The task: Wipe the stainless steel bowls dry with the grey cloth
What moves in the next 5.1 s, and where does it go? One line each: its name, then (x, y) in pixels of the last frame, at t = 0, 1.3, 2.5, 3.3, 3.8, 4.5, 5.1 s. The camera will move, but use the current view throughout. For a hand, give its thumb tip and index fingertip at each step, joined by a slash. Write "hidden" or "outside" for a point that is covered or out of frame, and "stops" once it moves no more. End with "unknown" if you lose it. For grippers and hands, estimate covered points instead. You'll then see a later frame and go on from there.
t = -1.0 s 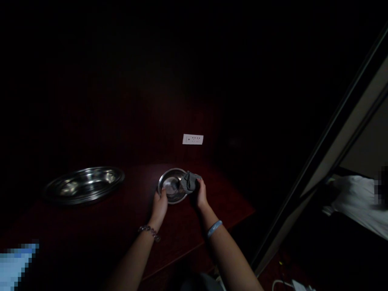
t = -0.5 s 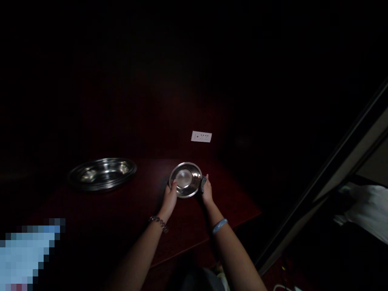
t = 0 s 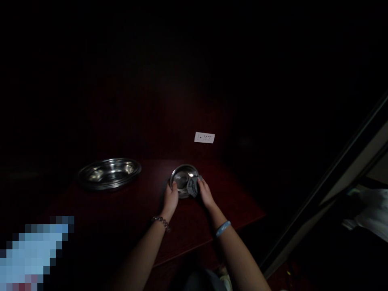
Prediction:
small stainless steel bowl: (184, 181) (189, 176) (189, 180) (192, 177) (186, 175) (191, 176) (190, 177)
left hand: (176, 181)/(178, 178) (191, 185)/(188, 177) (181, 184)/(183, 179) (189, 186)/(183, 178) (183, 184)/(183, 179) (184, 181)/(179, 171) (189, 186)/(188, 178)
right hand: (199, 178)/(195, 178) (199, 179)/(196, 186) (200, 179)/(200, 183) (200, 179)/(197, 185) (191, 187)/(190, 183) (198, 180)/(198, 179) (197, 182)/(196, 184)

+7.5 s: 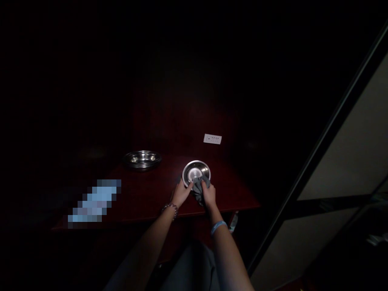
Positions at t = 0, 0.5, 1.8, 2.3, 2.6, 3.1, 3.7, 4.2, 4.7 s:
grey cloth: (199, 188) (196, 188) (198, 188) (197, 186) (196, 183) (199, 183) (198, 182) (207, 179) (208, 176)
left hand: (193, 182)/(190, 177) (184, 177)/(186, 176) (193, 183)/(192, 189) (189, 180)/(190, 190) (186, 176)/(190, 186) (192, 180)/(191, 181) (188, 179)/(191, 184) stops
right hand: (203, 181)/(201, 183) (199, 183)/(199, 185) (203, 180)/(199, 183) (201, 181)/(199, 183) (201, 180)/(199, 181) (203, 179)/(201, 180) (203, 179)/(200, 179) (213, 177)/(209, 177) (213, 178)/(211, 177)

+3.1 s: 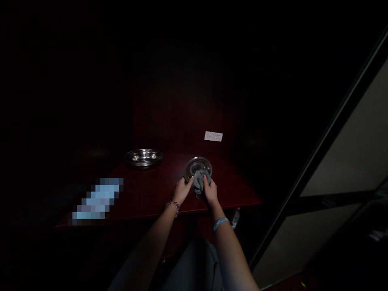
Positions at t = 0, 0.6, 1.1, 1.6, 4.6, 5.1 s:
grey cloth: (201, 181) (199, 180) (209, 176) (209, 174) (198, 185) (197, 182)
left hand: (194, 178)/(192, 179) (189, 177)/(192, 182) (187, 177)/(190, 183) (188, 178)/(190, 183) (193, 179)/(195, 187) (191, 177)/(194, 184)
right hand: (205, 177)/(202, 177) (204, 176)/(202, 177) (214, 175)/(210, 174) (214, 175)/(212, 174) (200, 178)/(197, 181) unknown

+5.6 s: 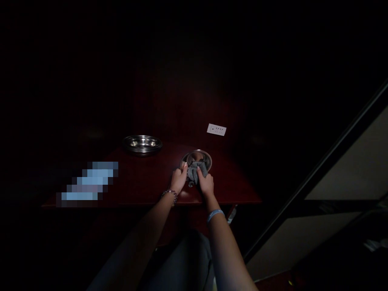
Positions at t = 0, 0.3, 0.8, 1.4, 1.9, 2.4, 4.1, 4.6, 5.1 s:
small stainless steel bowl: (196, 163) (193, 162) (192, 158) (191, 158) (192, 159) (192, 162) (221, 153) stops
grey cloth: (195, 171) (194, 170) (198, 168) (196, 168) (201, 174) (190, 177) hidden hidden (191, 190)
right hand: (198, 169)/(198, 176) (198, 166)/(199, 176) (199, 165)/(197, 169) (200, 165)/(198, 170) (202, 170)/(205, 167) (203, 166)/(204, 162) (225, 157)/(226, 161) (226, 157)/(226, 161) (205, 166)/(203, 161)

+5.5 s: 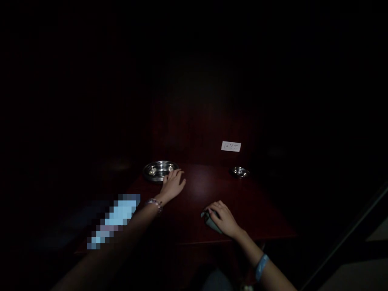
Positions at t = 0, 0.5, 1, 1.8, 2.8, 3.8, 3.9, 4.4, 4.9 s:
grey cloth: (212, 221) (212, 221) (212, 221) (212, 221) (244, 213) (219, 230) (221, 230) (221, 238) (214, 223)
medium stainless steel bowl: (160, 170) (161, 168) (174, 174) (204, 187) (208, 204) (209, 214) stops
left hand: (184, 179)/(184, 174) (167, 174)/(163, 179) unknown
right hand: (209, 211)/(204, 213) (210, 210)/(207, 213) (210, 209)/(208, 213) (215, 210)/(214, 211) (253, 202)/(239, 203) (211, 257)/(231, 219) (223, 243)/(230, 221) (237, 231)/(239, 220) (225, 218)/(223, 213)

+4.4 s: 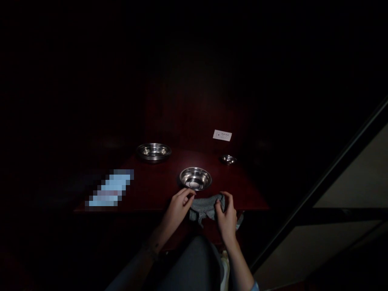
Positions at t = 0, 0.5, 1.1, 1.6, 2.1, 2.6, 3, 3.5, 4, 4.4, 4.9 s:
grey cloth: (206, 207) (201, 197) (200, 198) (199, 196) (204, 196) (213, 198) (215, 198) (215, 199) (223, 196) (228, 196) (225, 194)
left hand: (195, 196)/(197, 197) (197, 201)/(198, 196) (195, 198)/(195, 195) (195, 200)/(196, 191) (194, 196)/(195, 187) (197, 203)/(202, 196) (196, 205)/(201, 198) (200, 201)/(205, 195) (216, 194)/(219, 185) (225, 186)/(226, 189) (229, 182)/(228, 179)
right hand: (219, 201)/(222, 194) (211, 193)/(209, 190) (217, 205)/(210, 195) (211, 194)/(210, 192) (219, 188)/(217, 189) (229, 196)/(233, 186) (214, 207)/(211, 201) (223, 197)/(225, 192) (238, 194)/(236, 193) (242, 192)/(241, 188) (232, 191)/(231, 183)

